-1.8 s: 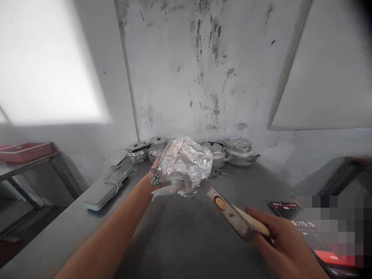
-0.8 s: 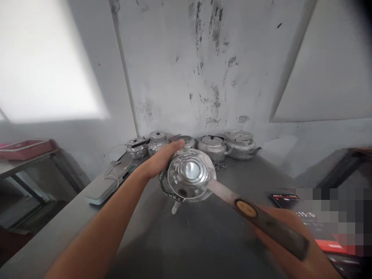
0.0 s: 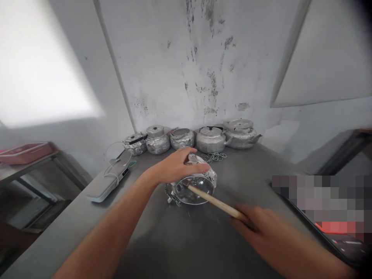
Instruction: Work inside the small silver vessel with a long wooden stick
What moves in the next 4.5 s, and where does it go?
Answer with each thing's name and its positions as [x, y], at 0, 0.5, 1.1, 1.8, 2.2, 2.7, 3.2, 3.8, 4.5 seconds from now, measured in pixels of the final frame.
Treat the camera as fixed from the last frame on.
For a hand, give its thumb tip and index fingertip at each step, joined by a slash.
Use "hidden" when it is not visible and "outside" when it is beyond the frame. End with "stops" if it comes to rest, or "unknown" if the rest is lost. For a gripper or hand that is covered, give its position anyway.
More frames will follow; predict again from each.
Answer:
wooden-handled hammer: [221, 205] [223, 206] [221, 215] [221, 216] [223, 215] [223, 216] [223, 216] [220, 219] [221, 216]
left hand: [208, 166]/[200, 149] [213, 170]/[201, 151] [220, 172]/[203, 152] [221, 172]/[203, 152] [221, 173]/[203, 152] [221, 172]/[203, 153] [222, 170]/[203, 153] stops
right hand: [233, 216]/[239, 234] [227, 216]/[226, 228] [224, 227]/[210, 204] [222, 222]/[211, 210] [224, 222]/[213, 207] [222, 223]/[210, 208] [224, 225]/[214, 208] [224, 229]/[214, 208] [224, 226]/[215, 205]

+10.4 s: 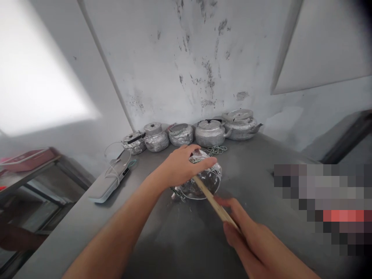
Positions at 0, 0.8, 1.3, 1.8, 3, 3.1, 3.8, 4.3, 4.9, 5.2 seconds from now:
right hand: [225, 221]/[215, 203] [224, 217]/[209, 198] [224, 220]/[210, 202] [223, 218]/[209, 200] [226, 220]/[211, 201] [228, 220]/[212, 202] [227, 218]/[211, 200] [226, 218]/[211, 201] [223, 216]/[212, 204] [224, 219]/[213, 206]

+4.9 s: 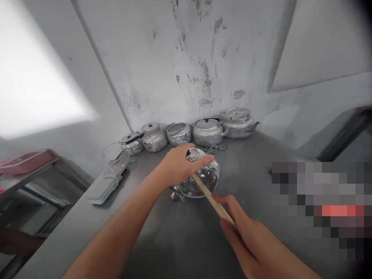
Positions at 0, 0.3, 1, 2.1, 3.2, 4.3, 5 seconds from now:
small foil-covered silver kettle: [195, 174] [195, 174] [196, 174] [195, 174] [199, 177] [187, 180] [191, 181]
wooden-handled hammer: [219, 208] [217, 209] [221, 207] [218, 209] [222, 206] hidden [208, 233]
right hand: [220, 215]/[209, 203] [221, 217]/[210, 205] [223, 217]/[210, 202] [221, 217]/[207, 202] [221, 206]/[212, 203] unknown

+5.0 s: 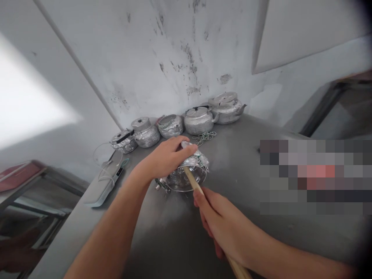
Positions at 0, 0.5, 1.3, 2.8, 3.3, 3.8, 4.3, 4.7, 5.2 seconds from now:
wooden-handled hammer: [207, 214] [208, 211] [206, 210] [206, 208] stops
left hand: [198, 144]/[195, 145] [202, 151]/[192, 140] [203, 153]/[190, 140] [204, 153]/[191, 140] [203, 153]/[192, 140] [199, 154]/[192, 140] stops

